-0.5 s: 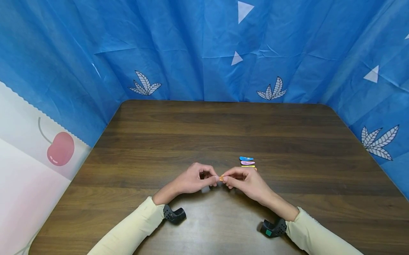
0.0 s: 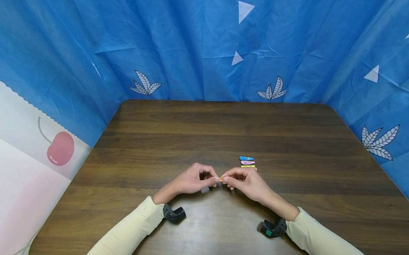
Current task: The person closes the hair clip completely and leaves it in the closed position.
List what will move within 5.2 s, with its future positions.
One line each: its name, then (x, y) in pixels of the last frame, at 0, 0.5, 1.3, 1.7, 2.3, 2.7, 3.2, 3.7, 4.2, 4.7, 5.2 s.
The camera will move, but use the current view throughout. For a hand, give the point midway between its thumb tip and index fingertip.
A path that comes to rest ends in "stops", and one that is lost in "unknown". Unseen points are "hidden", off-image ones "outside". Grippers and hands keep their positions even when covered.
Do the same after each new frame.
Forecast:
orange snap hair clip: (221, 179) (221, 180) (220, 180) (219, 179) (219, 178) (221, 176) (220, 174) (219, 174) (220, 173) (223, 168) (229, 158)
left hand: (218, 184) (217, 185) (217, 183) (217, 183) (216, 181) (216, 180) (216, 177) (216, 178) (216, 176) (219, 170) (223, 161)
right hand: (223, 182) (222, 183) (221, 182) (221, 182) (220, 181) (220, 179) (221, 178) (222, 177) (222, 176) (226, 171) (232, 161)

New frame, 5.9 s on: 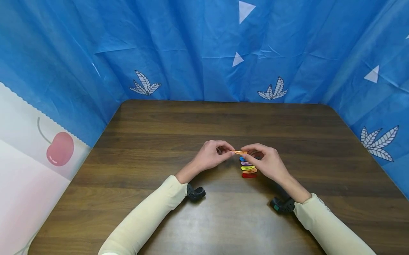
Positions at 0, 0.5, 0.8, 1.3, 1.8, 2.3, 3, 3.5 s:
orange snap hair clip: (240, 152) (244, 151) (245, 152) (245, 160) (246, 160) (247, 160) (247, 158) (247, 155)
left hand: (234, 154) (239, 152) (240, 154) stops
right hand: (243, 154) (247, 152) (250, 153) (250, 155) (249, 159) (250, 165) (251, 162) (253, 157)

